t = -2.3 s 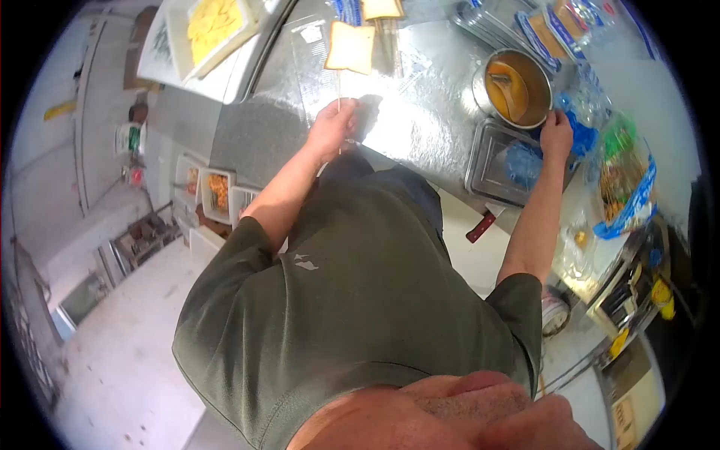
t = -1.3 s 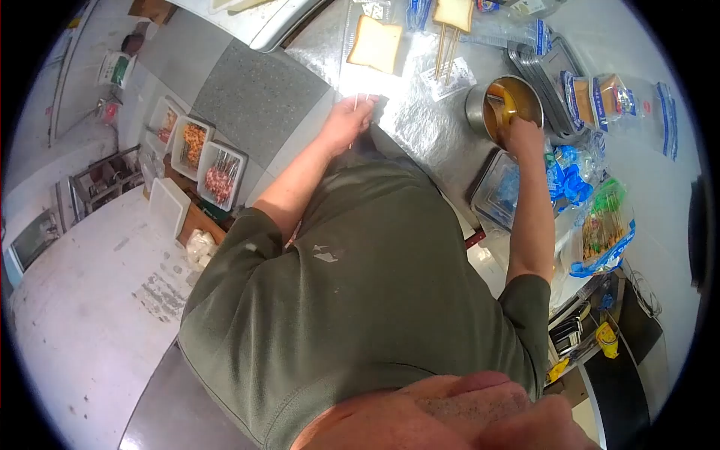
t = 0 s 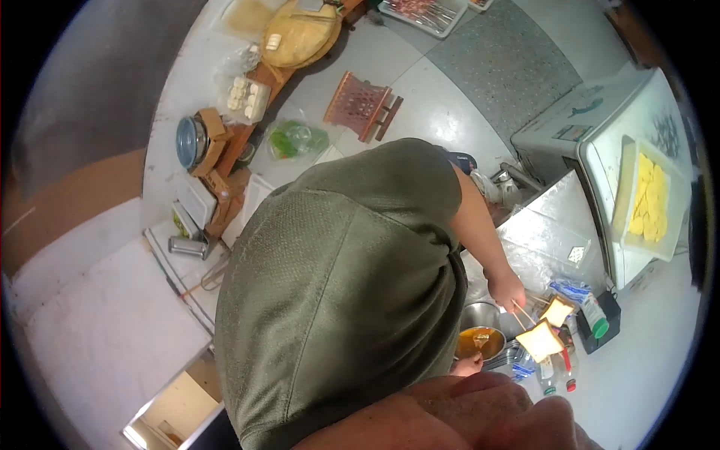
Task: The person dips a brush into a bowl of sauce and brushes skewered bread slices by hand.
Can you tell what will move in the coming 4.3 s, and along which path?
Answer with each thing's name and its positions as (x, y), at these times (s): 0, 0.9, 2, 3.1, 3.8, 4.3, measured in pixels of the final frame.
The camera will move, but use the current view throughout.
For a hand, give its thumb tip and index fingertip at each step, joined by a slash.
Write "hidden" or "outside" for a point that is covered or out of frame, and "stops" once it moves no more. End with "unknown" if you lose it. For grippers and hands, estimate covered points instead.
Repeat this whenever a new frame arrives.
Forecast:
skewered bread slice: (540, 341) (534, 348) (496, 360) stops
wooden basting brush: (478, 346) (481, 349) (476, 381) (470, 389) (467, 370) (469, 389)
left hand: (511, 315)/(507, 313) (503, 315)/(501, 311) (501, 329)/(501, 318) (503, 340)/(506, 329) (510, 335)/(511, 325) (500, 334)/(501, 324)
right hand: (480, 353)/(478, 354) (486, 346)/(485, 346) (450, 355)/(456, 358) (453, 375)/(456, 372) (458, 360)/(455, 355) (445, 372)/(448, 367)

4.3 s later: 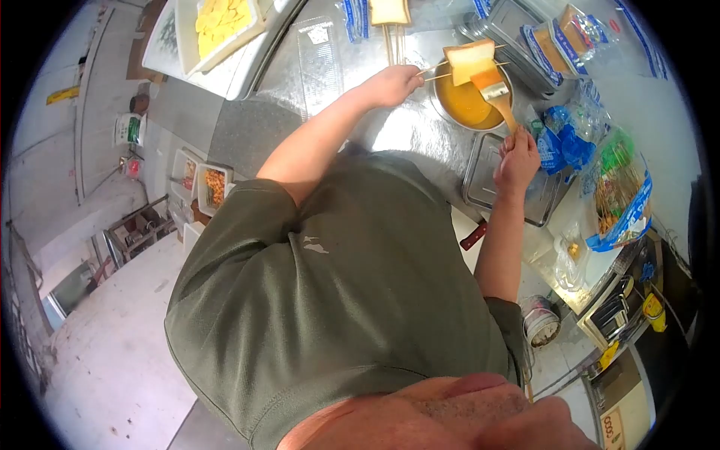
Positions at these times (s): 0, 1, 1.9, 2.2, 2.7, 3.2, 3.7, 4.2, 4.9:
skewered bread slice: (470, 61) (460, 50) (467, 66) (465, 56) (467, 47) (448, 42) (463, 57) (458, 44) (479, 62)
wooden basting brush: (498, 98) (479, 103) (507, 94) (496, 107) (467, 101) (486, 104) (464, 91) (469, 94) (489, 93)
left hand: (423, 81)/(417, 83) (413, 73)/(406, 78) (420, 87)/(412, 90) (414, 81)/(409, 84) (412, 78)/(400, 66) (405, 73)/(396, 71) (413, 74)/(403, 76) (405, 57)/(397, 58) (427, 69)/(415, 68)
right hand: (520, 129)/(511, 127) (491, 108)/(493, 117) (524, 126)/(518, 131) (514, 130)/(506, 132) (477, 100)/(482, 105) (508, 127)/(506, 123) (477, 121)/(478, 110) (491, 100)/(490, 98) (517, 117)/(516, 112)

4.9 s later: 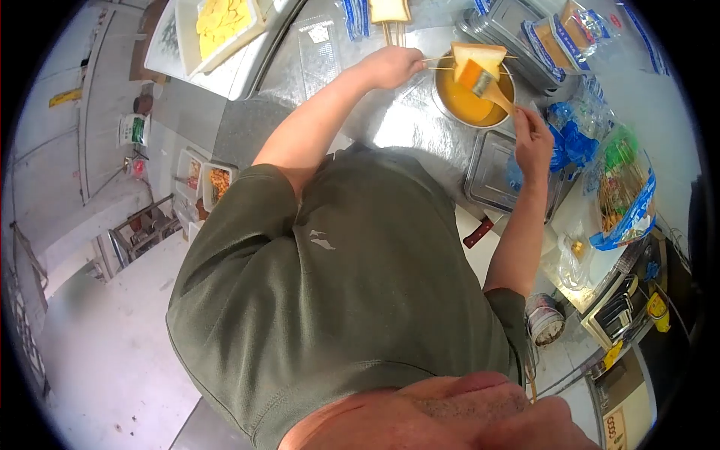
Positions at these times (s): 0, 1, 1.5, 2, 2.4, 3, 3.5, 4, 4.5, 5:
skewered bread slice: (479, 58) (471, 59) (477, 62) (472, 57) (467, 56) (472, 68) (473, 69) (469, 55) (469, 54) (459, 38)
wooden basting brush: (489, 90) (498, 92) (493, 91) (474, 106) (503, 99) (507, 84) (500, 82) (491, 91) (471, 89) (482, 96)
left hand: (427, 66)/(415, 65) (428, 79)/(418, 80) (432, 81)/(423, 83) (420, 74)/(409, 74) (419, 75)/(410, 77) (426, 84)/(416, 87) (427, 85)/(417, 86) (423, 76)/(413, 78) (421, 72)/(411, 74) (405, 65)/(397, 55)
right hand: (518, 113)/(517, 109) (518, 124)/(510, 122) (510, 120)/(502, 126) (485, 107)/(489, 110) (523, 127)/(517, 125) (522, 117)/(515, 119) (516, 112)/(508, 118) (512, 119)/(504, 119) (489, 121)/(489, 125) (501, 108)/(501, 110)

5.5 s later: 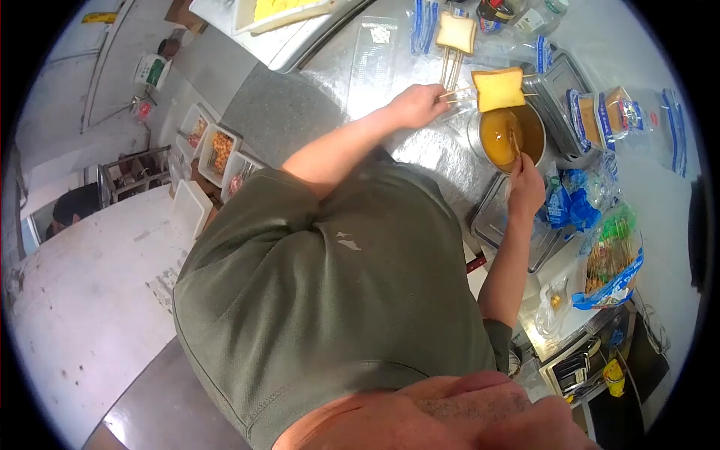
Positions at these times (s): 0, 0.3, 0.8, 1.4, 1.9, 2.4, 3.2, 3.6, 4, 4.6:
skewered bread slice: (498, 89) (498, 86) (382, 54) (368, 77) stops
skewered bread slice: (456, 32) (456, 32) (456, 32) (456, 32) (456, 32) (451, 29) (497, 50) (510, 93) (519, 111) (517, 93)
wooden basting brush: (514, 142) (509, 152) (502, 157) (500, 159) (504, 157) (511, 139) (503, 130) (543, 151) (517, 147) (507, 142)
left hand: (449, 107)/(440, 102) (452, 108)/(443, 106) (377, 103)/(378, 110) (363, 120)/(348, 118) (444, 70)/(435, 69) (441, 59)/(443, 63) (457, 88)/(458, 93) (462, 111)/(453, 107) (471, 118)/(463, 116) (470, 95)/(462, 91)
right hand: (517, 159)/(519, 157) (518, 171)/(522, 168) (511, 170)/(518, 166) (509, 171)/(517, 166) (512, 169)/(518, 166) (523, 146)/(527, 146) (517, 143)/(521, 144) (546, 184)/(550, 181) (522, 179)/(525, 175) (521, 152)/(526, 154)

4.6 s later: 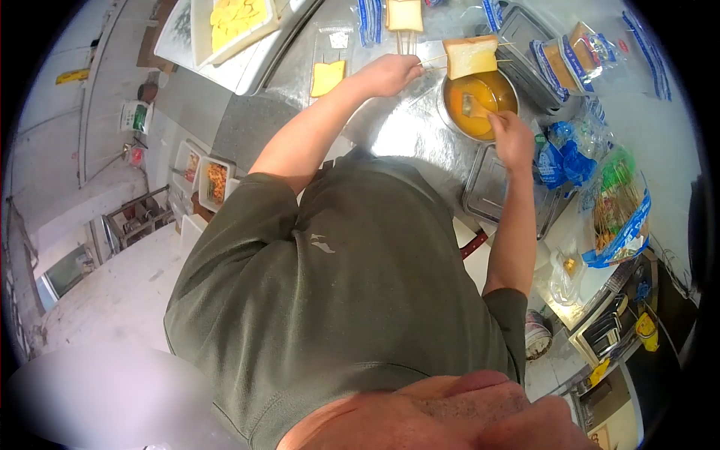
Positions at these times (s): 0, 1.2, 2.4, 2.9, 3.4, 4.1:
skewered bread slice: (471, 56) (473, 64) (490, 78) (471, 59) (463, 57) (473, 77)
wooden basting brush: (476, 109) (482, 111) (497, 103) (490, 110) (492, 106) (509, 99)
left hand: (422, 71)/(415, 69) (426, 76)/(418, 77) (447, 95)/(437, 94) (428, 80)/(419, 80) (418, 82)/(409, 83) (429, 96)/(420, 96)
right hand: (492, 116)/(499, 116) (499, 118)/(504, 125) (507, 127)/(501, 131) (508, 125)/(510, 127) (511, 122)/(513, 125) (523, 125)/(516, 125)

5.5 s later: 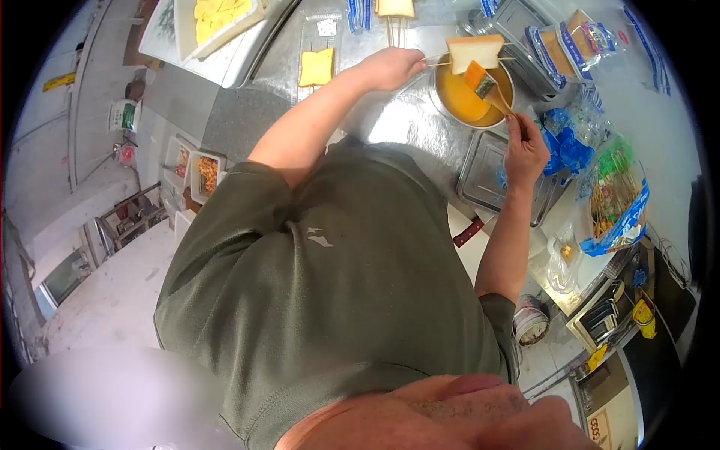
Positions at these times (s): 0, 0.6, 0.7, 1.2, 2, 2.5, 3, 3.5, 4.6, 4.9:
skewered bread slice: (475, 53) (488, 66) (481, 62) (470, 49) (468, 62) (457, 42) (470, 50) (481, 59) (461, 43) (467, 54)
wooden basting brush: (489, 90) (490, 96) (497, 99) (473, 95) (507, 92) (467, 104) (495, 92) (494, 97) (459, 100) (508, 100)
left hand: (425, 68)/(419, 65) (437, 73)/(430, 72) (431, 68)/(424, 66) (424, 64)/(417, 62) (423, 77)/(415, 79) (412, 62)/(405, 65) (428, 71)/(419, 72) (438, 78)/(429, 77) (416, 67)/(408, 68) (421, 74)/(412, 76)
right hand: (511, 119)/(517, 115) (509, 119)/(514, 117) (514, 119)/(518, 119) (487, 104)/(491, 107) (516, 120)/(519, 122) (481, 104)/(489, 111) (514, 121)/(509, 121) (508, 124)/(500, 128) (472, 97)/(481, 104) (522, 124)/(517, 125)

